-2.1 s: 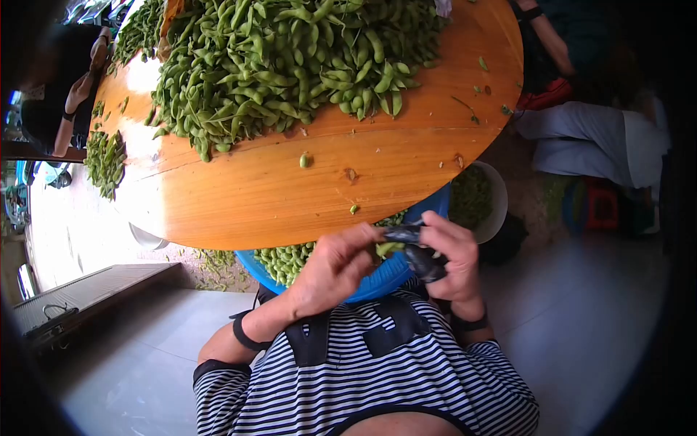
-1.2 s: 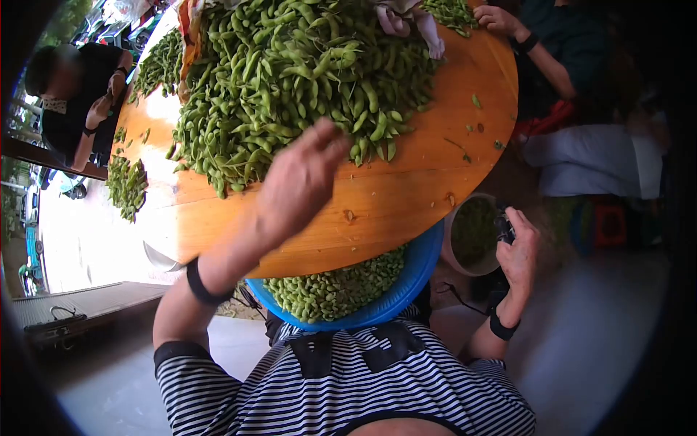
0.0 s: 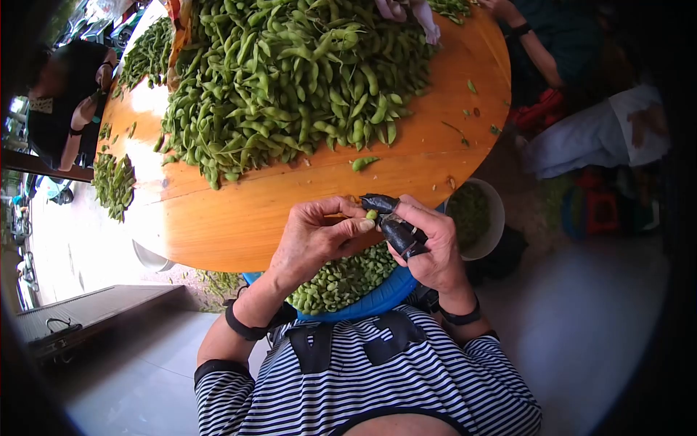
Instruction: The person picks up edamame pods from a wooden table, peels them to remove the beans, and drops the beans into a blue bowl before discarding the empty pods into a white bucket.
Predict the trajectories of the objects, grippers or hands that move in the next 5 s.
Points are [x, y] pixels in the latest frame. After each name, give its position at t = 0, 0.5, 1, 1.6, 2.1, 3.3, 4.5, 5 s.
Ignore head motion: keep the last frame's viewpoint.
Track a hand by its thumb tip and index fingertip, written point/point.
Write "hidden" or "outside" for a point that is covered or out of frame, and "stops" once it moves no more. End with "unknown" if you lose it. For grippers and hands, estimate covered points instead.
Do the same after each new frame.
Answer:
green edamame pod: [371, 216] [376, 227] [376, 228] [375, 229] [379, 219] [380, 241] [391, 244] hidden
left hand: [366, 220]/[366, 224] [372, 228]/[366, 233] [370, 266]/[357, 272] [350, 198]/[364, 214] [372, 233]/[375, 238] [381, 251]/[371, 254] [376, 260]/[390, 254] [336, 272]/[354, 250]
right hand: [400, 239]/[387, 215] [403, 247]/[381, 224] [405, 267]/[399, 249] [401, 239]/[396, 199] [414, 247]/[385, 227] [405, 260]/[396, 239] [418, 253]/[411, 253] [513, 234]/[509, 209]

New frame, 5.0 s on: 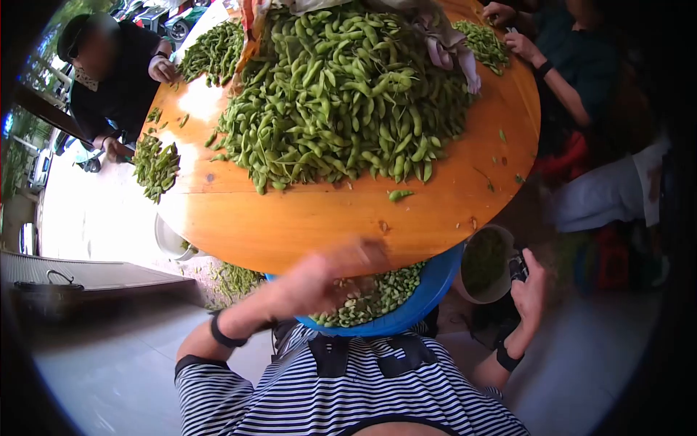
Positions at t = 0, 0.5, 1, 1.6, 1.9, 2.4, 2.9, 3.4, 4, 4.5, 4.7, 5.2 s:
green edamame pod: hidden hidden hidden hidden hidden [382, 235] [391, 247] [401, 260] [399, 265] [398, 269] [437, 274] hidden
left hand: [363, 284]/[383, 267] [293, 118]/[268, 86] [350, 167]/[376, 134] [327, 126]/[330, 114] [314, 154]/[321, 135] [377, 247]/[373, 240] [388, 254]/[375, 246] [398, 262]/[393, 243] [387, 273]/[396, 246] [402, 275]/[403, 254] [394, 285]/[412, 261] [371, 199]/[376, 190]
right hand: [522, 277]/[522, 253] [509, 267]/[510, 243] [506, 268]/[505, 243] [500, 263]/[497, 243] [440, 262]/[433, 244] [405, 262]/[392, 240] [406, 273]/[398, 254] [421, 278]/[415, 263] [417, 282]/[416, 261] [416, 290]/[417, 270] [452, 289]/[454, 275] [474, 259]/[471, 239]

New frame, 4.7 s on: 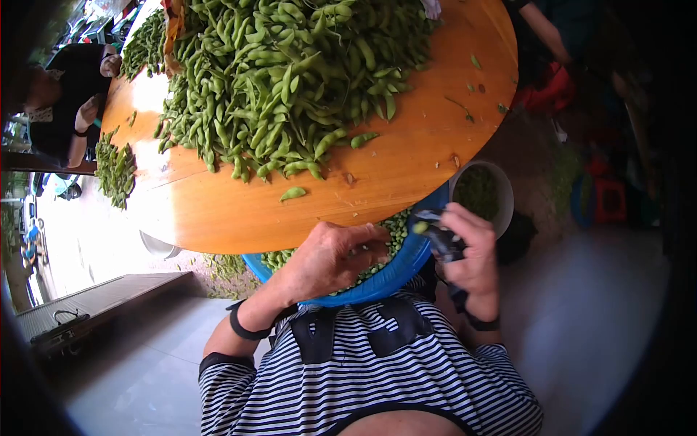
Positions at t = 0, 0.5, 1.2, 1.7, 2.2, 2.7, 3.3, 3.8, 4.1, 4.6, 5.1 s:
green edamame pod: hidden hidden [378, 208] [379, 216] [372, 204] [357, 206] [377, 203] hidden hidden hidden hidden
green edamame pod: [363, 140] [363, 140] [363, 140] [363, 140] [363, 140] [363, 140] [363, 140] [371, 136] [396, 158] [375, 190] [381, 206]
left hand: [370, 248]/[386, 216] [323, 152]/[327, 139] [365, 211]/[358, 204] [390, 224]/[380, 204] [366, 206]/[382, 192] [354, 208]/[376, 189] [367, 211]/[381, 189] [349, 156]/[361, 137] [377, 166]/[378, 158] [363, 201]/[351, 202] [372, 213]/[370, 216]
right hand: [440, 243]/[440, 227] [462, 205]/[455, 181] [407, 222]/[393, 203] [408, 240]/[398, 218] [393, 229]/[392, 204] [372, 241]/[372, 208] [405, 227]/[399, 208] [505, 217]/[501, 192] [437, 212]/[418, 189] [399, 227]/[370, 193] [400, 236]/[391, 209]

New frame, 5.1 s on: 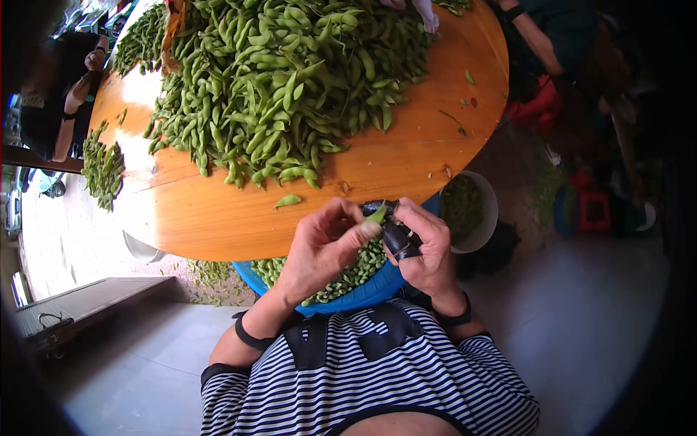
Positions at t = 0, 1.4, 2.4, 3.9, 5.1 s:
green edamame pod: hidden hidden [377, 202] hidden [366, 214]
left hand: [370, 221]/[367, 224] [376, 61]/[385, 57] [352, 221]/[361, 208] [374, 234]/[372, 227] [367, 220]/[377, 210]
right hand: [396, 244]/[387, 217] [493, 235]/[485, 209] [405, 230]/[379, 206] [406, 257]/[390, 232] [388, 243]/[390, 214]

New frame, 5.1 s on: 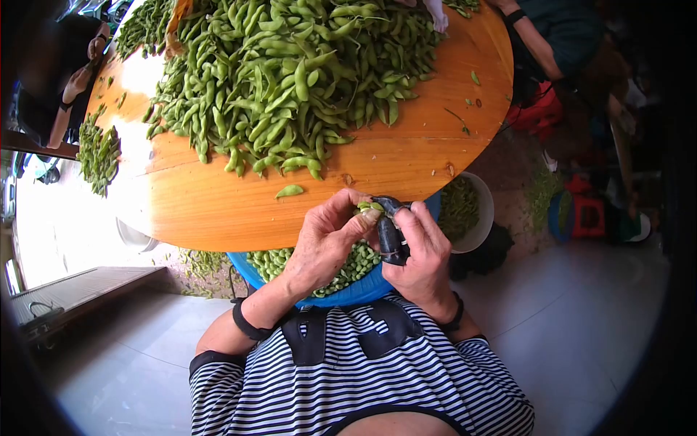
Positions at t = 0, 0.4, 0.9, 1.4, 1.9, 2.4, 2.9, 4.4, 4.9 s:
green edamame pod: hidden hidden hidden hidden hidden hidden [400, 77] [395, 202] [365, 192]
left hand: [372, 214]/[381, 204] [374, 205]/[383, 201] [379, 205]/[386, 214] [378, 202]/[384, 211] [376, 202]/[385, 190] [399, 130]/[410, 124] [409, 83]/[415, 73] [397, 209]/[391, 193] [382, 193]/[394, 181]
right hand: [391, 238]/[395, 208] [417, 224]/[417, 195] [410, 216]/[399, 198] [404, 234]/[396, 202] [400, 211]/[401, 179] [501, 221]/[500, 204] [490, 216]/[484, 192] [422, 224]/[413, 195] [425, 226]/[402, 197]

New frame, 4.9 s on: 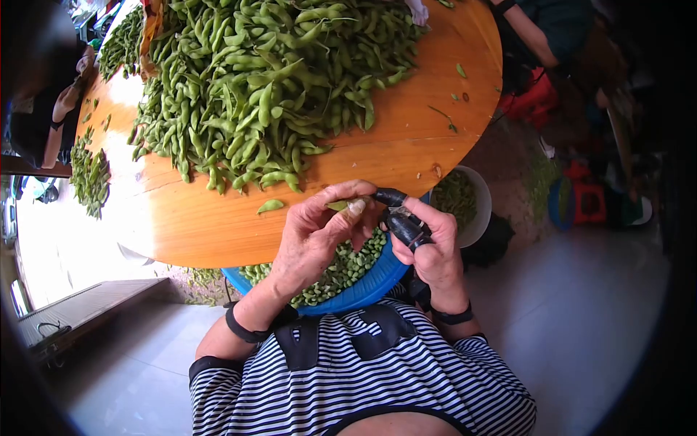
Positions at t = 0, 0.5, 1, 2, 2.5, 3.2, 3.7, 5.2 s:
green edamame pod: [342, 205] [354, 216] [361, 214] [361, 225] [361, 222] [357, 225] [353, 221] hidden
left hand: [359, 205]/[373, 191] [367, 222]/[363, 211] [371, 219]/[364, 213] [358, 225]/[353, 228] [356, 228]/[353, 211] [352, 225]/[367, 218] [345, 220]/[356, 216] [365, 126]/[362, 121]
right hand: [409, 234]/[383, 206] [387, 242]/[376, 206] [395, 246]/[383, 222] [392, 252]/[377, 218] [389, 249]/[382, 220] [396, 233]/[391, 206] [382, 236]/[381, 210] [494, 210]/[492, 181]

